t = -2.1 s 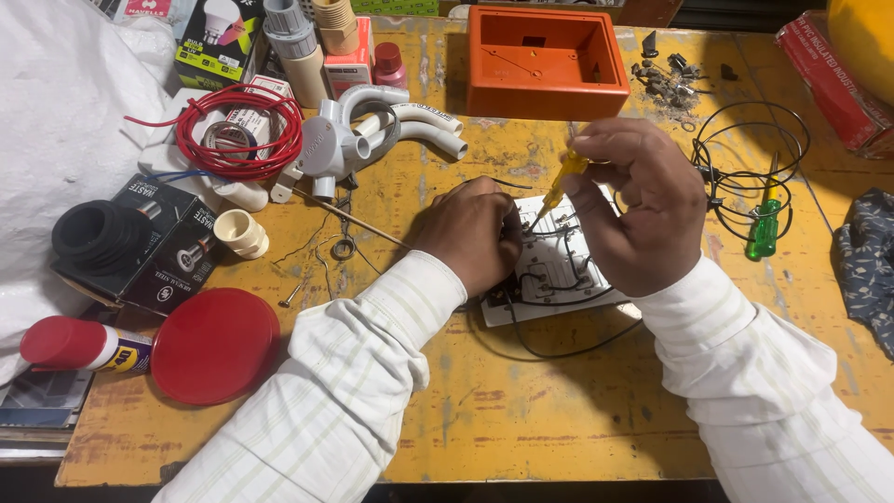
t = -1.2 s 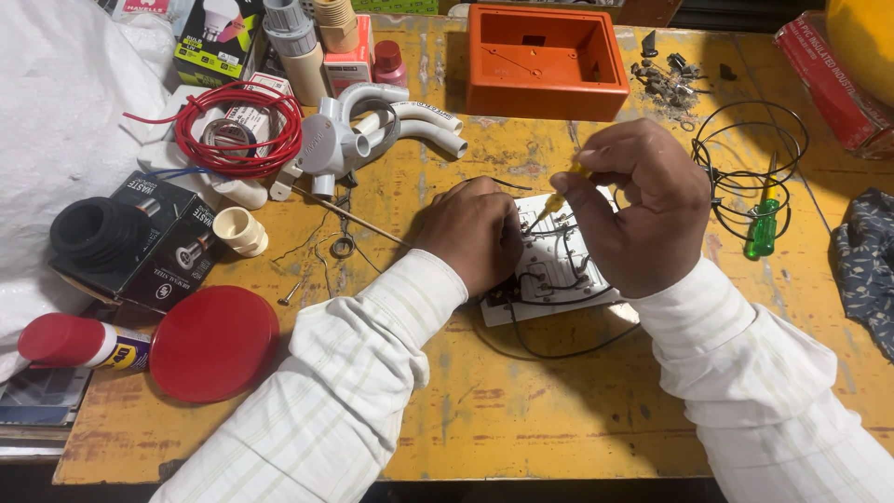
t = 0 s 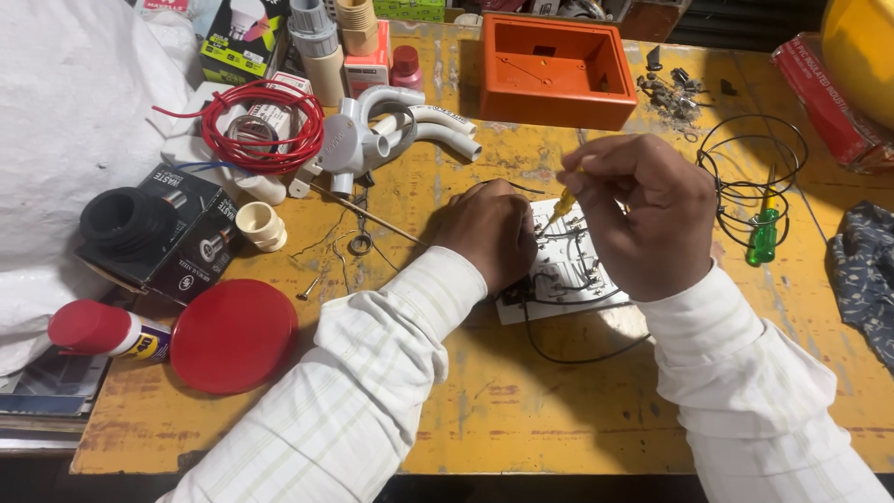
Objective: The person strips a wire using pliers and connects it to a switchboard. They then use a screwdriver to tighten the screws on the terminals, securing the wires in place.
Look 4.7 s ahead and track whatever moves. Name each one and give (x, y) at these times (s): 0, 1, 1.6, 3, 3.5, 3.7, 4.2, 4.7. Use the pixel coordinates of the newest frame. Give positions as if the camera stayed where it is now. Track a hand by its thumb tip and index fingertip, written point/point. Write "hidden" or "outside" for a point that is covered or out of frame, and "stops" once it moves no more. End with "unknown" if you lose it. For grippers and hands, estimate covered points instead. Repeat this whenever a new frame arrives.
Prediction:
yellow screwdriver: (566, 201) (564, 195) (580, 192) (581, 233) (583, 231) (578, 231) (580, 245) (591, 242)
white switchboard: (560, 263) (559, 262) (563, 262) (556, 195) (568, 194) (568, 195) (575, 193) (576, 193)
left hand: (524, 218)/(517, 228) (522, 223)/(520, 232) (530, 240)/(522, 217) (539, 217)/(529, 143) (542, 214)/(543, 147) (539, 207)/(543, 150) (541, 210)/(547, 146) (543, 213)/(549, 146)
right hand: (572, 181)/(594, 175) (581, 187)/(591, 179) (573, 183)/(617, 163) (592, 253)/(586, 232) (600, 255)/(588, 239) (597, 263)/(585, 243) (598, 252)/(588, 246) (596, 265)/(598, 247)

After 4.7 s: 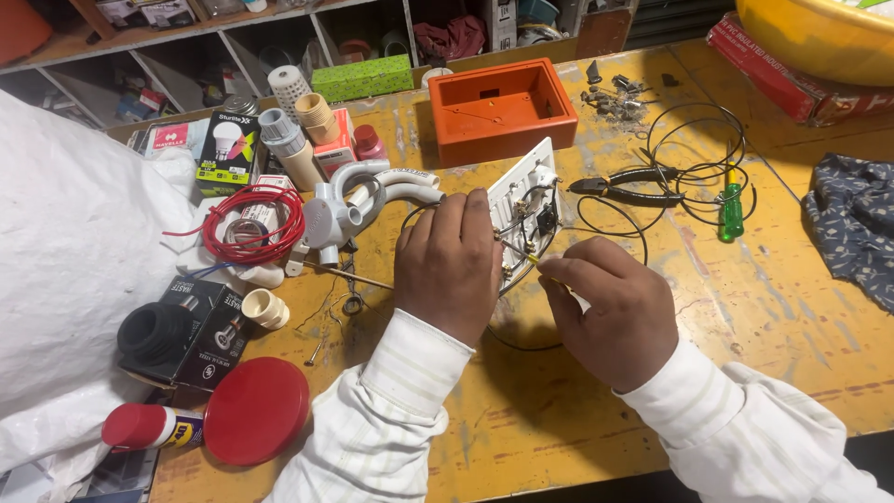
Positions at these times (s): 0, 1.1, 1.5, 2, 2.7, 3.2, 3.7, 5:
yellow screwdriver: (538, 263) (541, 259) (608, 189) (580, 232) (563, 231) (559, 227) (561, 231) (560, 238)
white switchboard: (515, 224) (517, 223) (521, 270) (541, 288) stops
left hand: (494, 246)/(479, 191) (498, 247)/(485, 191) (502, 269)/(478, 218) (510, 284)/(496, 245) (531, 262)/(525, 248) (535, 268)/(528, 257) (499, 278)/(490, 267) (525, 271)/(523, 262)
right hand: (550, 281)/(544, 267) (542, 270)/(542, 257) (610, 210)/(606, 211) (577, 248)/(578, 234) (574, 247)/(561, 233) (565, 244)/(558, 229) (556, 242)/(562, 233) (561, 253)/(554, 241)

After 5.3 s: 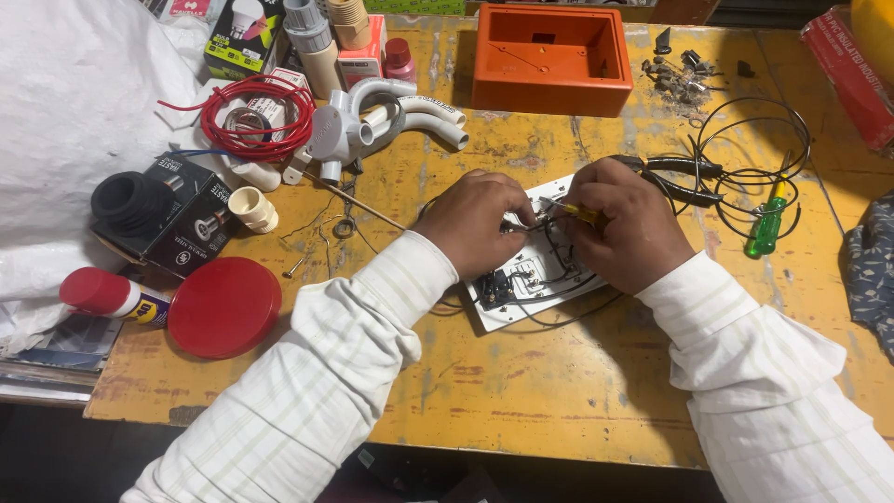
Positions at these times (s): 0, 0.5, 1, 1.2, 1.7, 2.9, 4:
right hand: (568, 228)/(571, 210) (570, 236)/(565, 216) (572, 238)/(568, 222) (572, 238)/(566, 220) (575, 236)/(565, 215) (564, 242)/(564, 219) (560, 248)/(557, 218)

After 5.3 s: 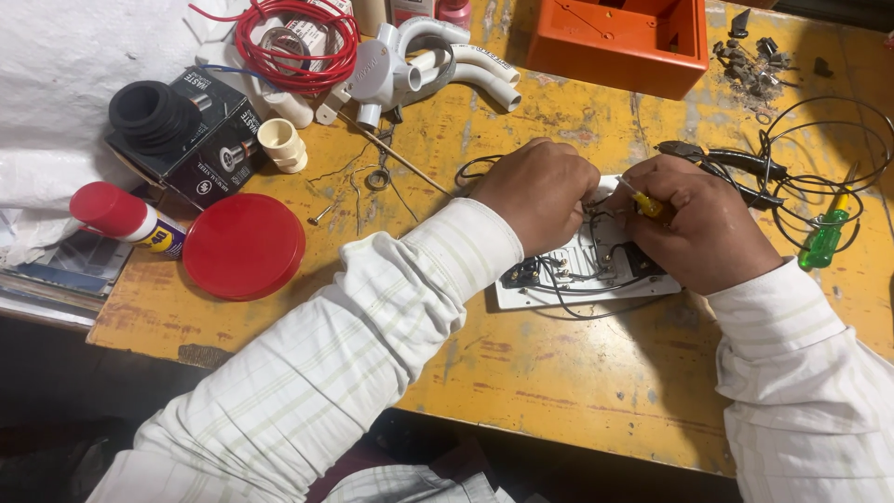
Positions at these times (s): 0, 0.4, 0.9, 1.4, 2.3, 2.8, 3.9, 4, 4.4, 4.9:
yellow screwdriver: (641, 200) (646, 196) (631, 205) (674, 184) (804, 166) (655, 251) (694, 264) (715, 252) (667, 281) (651, 309)
black connecting wire: (594, 316) (594, 316) (594, 316) (594, 316) (702, 273) (636, 307) (588, 319) stops
left hand: (569, 200)/(576, 200) (576, 203)/(577, 200) (586, 212)/(587, 189) (613, 217)/(613, 207) (610, 220)/(609, 216) (604, 219)/(616, 223) (631, 255)/(637, 247) stops
right hand: (634, 225)/(624, 201) (634, 217)/(630, 192) (621, 223)/(621, 194) (658, 207)/(652, 185) (742, 154)/(741, 166) (669, 229)/(651, 219) (647, 281)/(652, 266) (660, 284)/(661, 272) (654, 283)/(663, 259) (656, 287)/(663, 261)

